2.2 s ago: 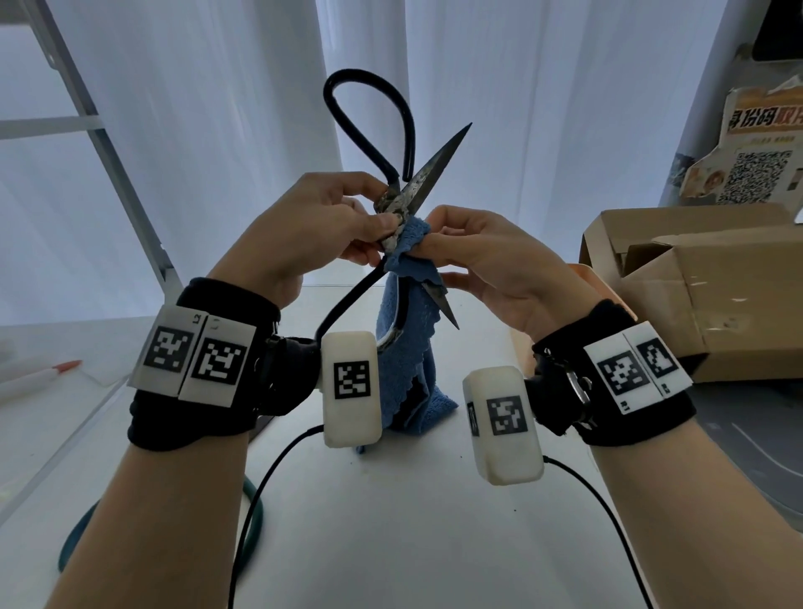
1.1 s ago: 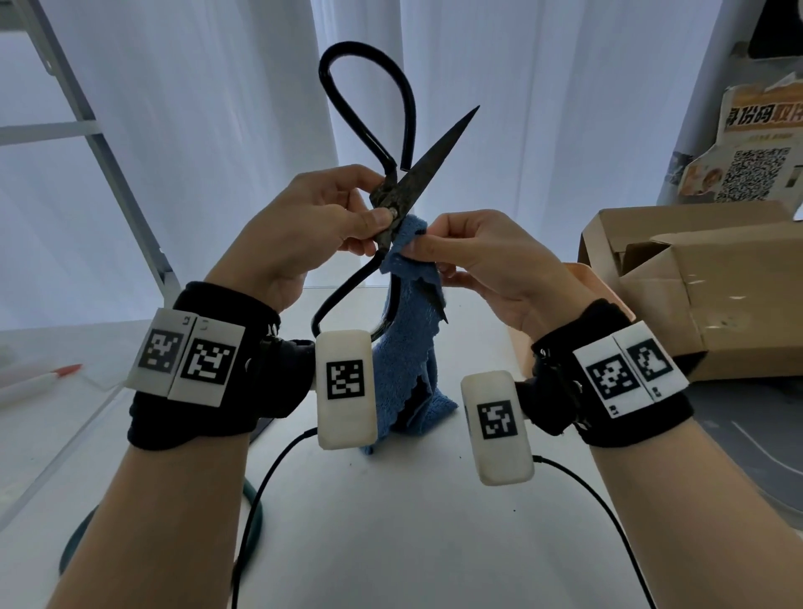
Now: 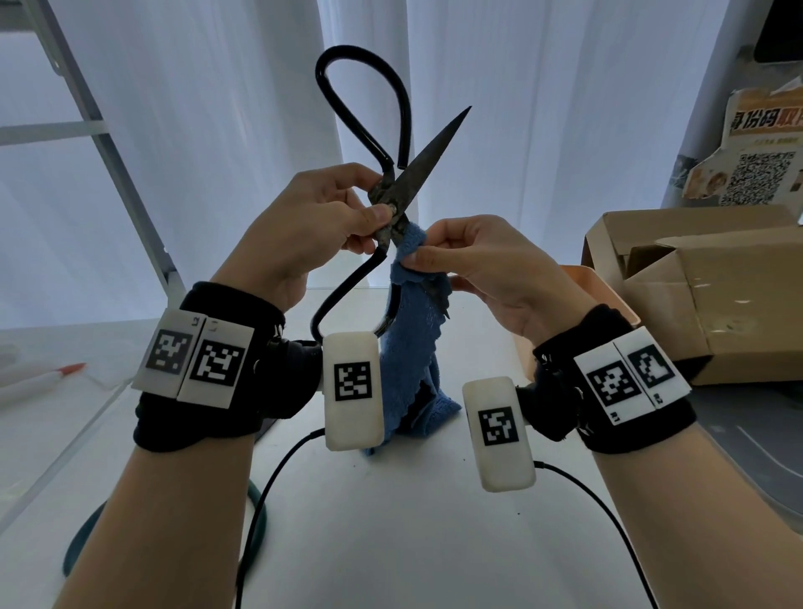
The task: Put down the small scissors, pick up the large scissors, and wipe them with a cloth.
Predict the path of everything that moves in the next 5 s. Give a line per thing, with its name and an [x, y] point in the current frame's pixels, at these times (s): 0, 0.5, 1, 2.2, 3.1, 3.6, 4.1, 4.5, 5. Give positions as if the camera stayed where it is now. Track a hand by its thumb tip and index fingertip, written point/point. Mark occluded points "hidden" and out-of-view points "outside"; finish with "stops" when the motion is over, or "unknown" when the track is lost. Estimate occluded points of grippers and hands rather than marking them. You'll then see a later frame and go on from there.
large black-handled scissors: [393, 201] [374, 199] [379, 207] [398, 214] [379, 202] [384, 206] [383, 207] [399, 212] [383, 205]
left hand: [388, 212]/[397, 201] [367, 207]/[374, 195] [374, 213]/[384, 208] [393, 221]/[404, 211] [369, 204]/[377, 200] [376, 208]/[383, 202] [380, 206]/[383, 203] [393, 216]/[398, 208] [379, 203]/[384, 195]
right hand: [403, 265]/[414, 260] [431, 261]/[422, 251] [407, 228]/[407, 245] [400, 259]/[424, 243] [396, 258]/[415, 242] [401, 267]/[408, 244] [406, 253]/[418, 237] [408, 258]/[411, 232] [399, 260]/[403, 235]

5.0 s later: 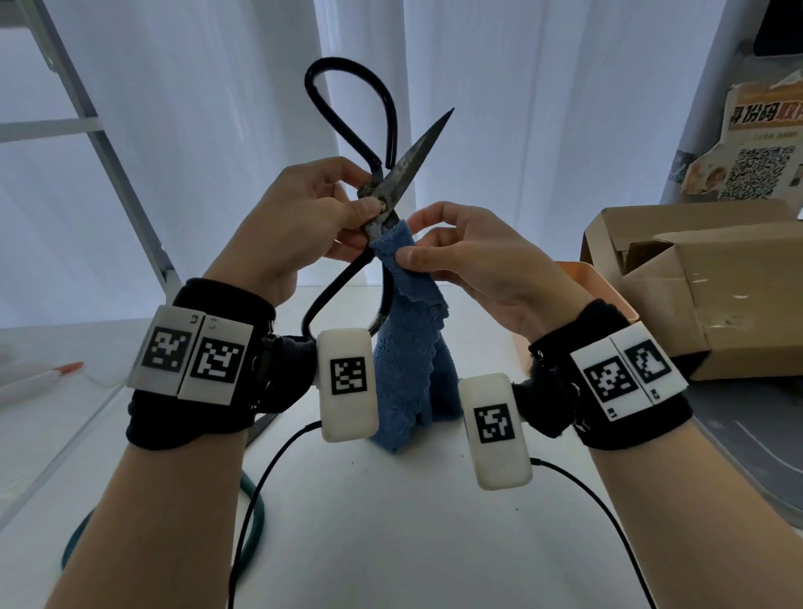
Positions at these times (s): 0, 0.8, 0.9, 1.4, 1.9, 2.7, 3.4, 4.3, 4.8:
large black-handled scissors: [381, 201] [366, 190] [366, 192] [367, 205] [347, 196] [389, 213] [347, 181] [411, 195] [415, 198]
blue cloth: [412, 339] [414, 343] [414, 345] [422, 358] [426, 327] [434, 323] [406, 295] [424, 298] [433, 296]
left hand: [377, 198]/[382, 191] [360, 189]/[364, 181] [358, 189]/[364, 182] [362, 201]/[362, 193] [344, 189]/[349, 188] [374, 202]/[378, 211] [333, 182]/[339, 184] [396, 196]/[392, 198] [402, 200]/[396, 201]
right hand: [397, 257]/[401, 232] [404, 268]/[402, 244] [404, 270]/[402, 248] [421, 293]/[417, 278] [443, 242]/[437, 234] [433, 249]/[428, 230] [439, 219]/[434, 206] [420, 220]/[422, 215] [425, 216]/[428, 212]

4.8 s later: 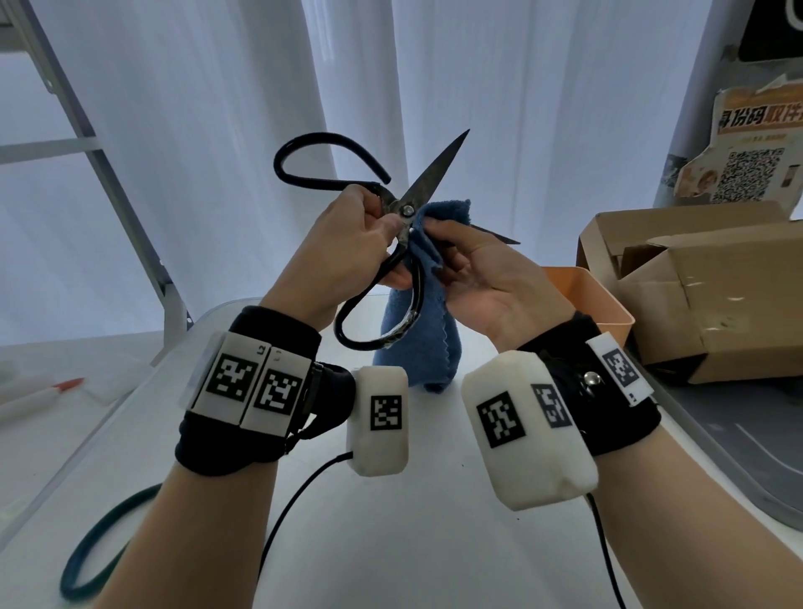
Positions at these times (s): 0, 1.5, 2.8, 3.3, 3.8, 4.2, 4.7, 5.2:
large black-handled scissors: [408, 210] [400, 199] [352, 195] [332, 187] [372, 189] [394, 198] [408, 210] [408, 215]
blue cloth: [428, 305] [421, 302] [436, 290] [445, 294] [413, 282] [424, 288] [428, 290] [432, 284]
left hand: [395, 212]/[389, 213] [391, 202]/[384, 203] [334, 197]/[336, 195] [318, 189]/[320, 187] [360, 194]/[361, 196] [382, 202]/[376, 203] [397, 210]/[389, 214] [397, 215]/[390, 217]
right hand: [417, 227]/[420, 222] [410, 223]/[413, 219] [442, 215]/[449, 218] [486, 214]/[465, 217] [449, 246]/[453, 198] [416, 227]/[398, 217] [422, 217]/[399, 223] [429, 223]/[417, 221]

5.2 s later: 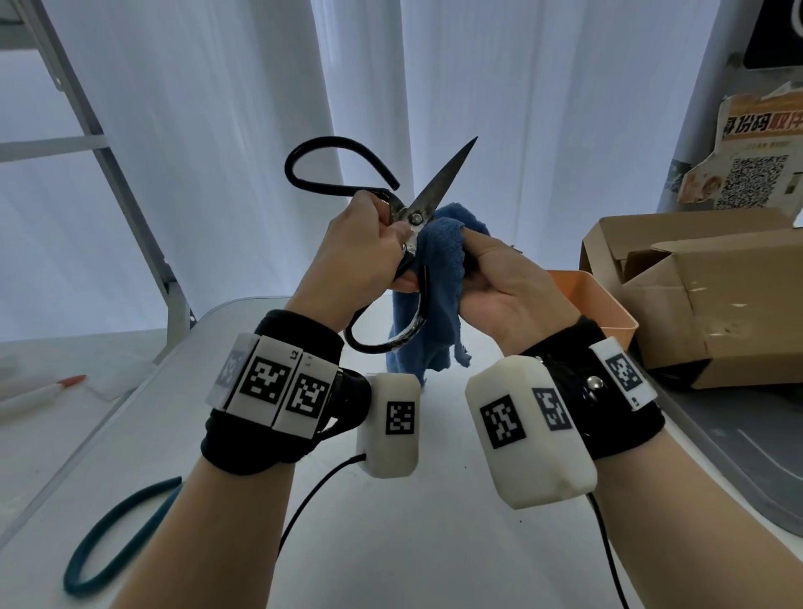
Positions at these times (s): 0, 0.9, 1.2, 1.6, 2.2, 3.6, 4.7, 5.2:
large black-handled scissors: [415, 217] [395, 196] [384, 195] [372, 194] [359, 203] [313, 163] [392, 248] [294, 252]
blue cloth: [438, 286] [441, 285] [447, 284] [454, 284] [478, 255] [459, 314] [476, 413] [503, 457]
left hand: [404, 217]/[397, 219] [376, 199]/[375, 199] [367, 198]/[366, 197] [355, 195]/[356, 196] [341, 202]/[345, 203] [298, 172]/[310, 170] [376, 255]/[381, 261] [283, 253]/[299, 262]
right hand: [436, 225]/[424, 223] [453, 209]/[446, 219] [460, 210]/[451, 217] [469, 210]/[460, 218] [477, 217]/[459, 210] [474, 225]/[460, 225] [461, 259]/[462, 256] unknown

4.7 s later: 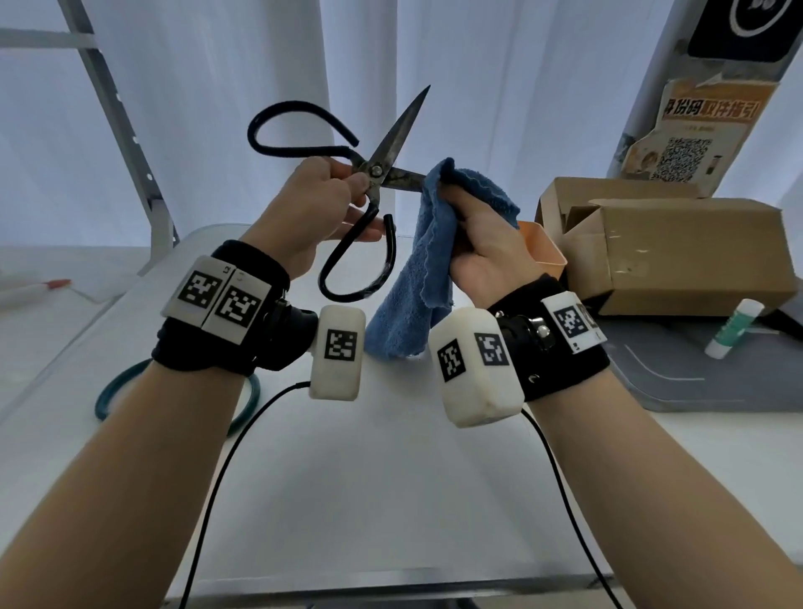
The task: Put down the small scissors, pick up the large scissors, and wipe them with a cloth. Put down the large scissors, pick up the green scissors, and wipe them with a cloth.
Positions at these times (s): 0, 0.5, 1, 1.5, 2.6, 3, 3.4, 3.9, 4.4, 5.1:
large black-handled scissors: [375, 171] [293, 164] [292, 153] [330, 161] [442, 180] [441, 187] [503, 217] [523, 244] [538, 239] [535, 248]
blue cloth: [427, 261] [440, 290] [452, 318] [489, 368] stops
left hand: [362, 174]/[365, 183] [282, 165]/[296, 174] [286, 160]/[295, 168] [324, 163]/[336, 176] [356, 198]/[359, 199] [431, 207]/[437, 202] [482, 240]/[496, 231] [509, 237]/[514, 246] [514, 231]/[513, 241] [510, 238]/[508, 245]

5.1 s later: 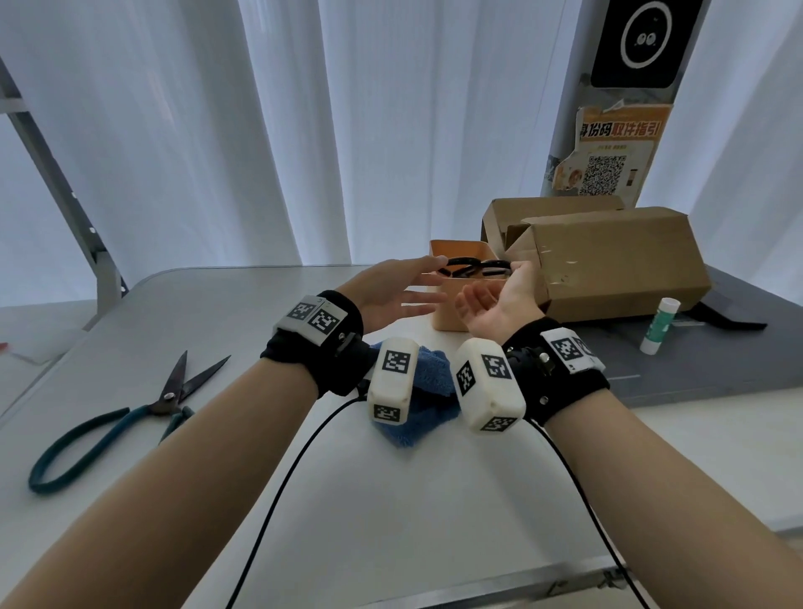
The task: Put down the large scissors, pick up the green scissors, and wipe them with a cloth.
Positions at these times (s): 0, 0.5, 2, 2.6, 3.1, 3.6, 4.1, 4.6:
blue cloth: [429, 393] [429, 393] [429, 393] [429, 393] [429, 393] [385, 383] [353, 270] [331, 272]
green-handled scissors: [166, 406] [166, 406] [251, 287] [325, 252] [312, 241] [322, 234] [311, 227] [312, 223]
left hand: [445, 263]/[447, 268] [307, 275]/[302, 287] [249, 302]/[250, 301] [310, 248]/[317, 243] [310, 238]/[317, 236] [322, 229]/[330, 227] [316, 227]/[322, 231] [315, 220]/[322, 224]
right hand: [507, 263]/[479, 275] [297, 298]/[302, 310] [290, 284]/[306, 289] [357, 263]/[361, 271] [397, 264]/[375, 280] [384, 342]/[389, 341] [380, 200]/[383, 208] [350, 232]/[337, 229]

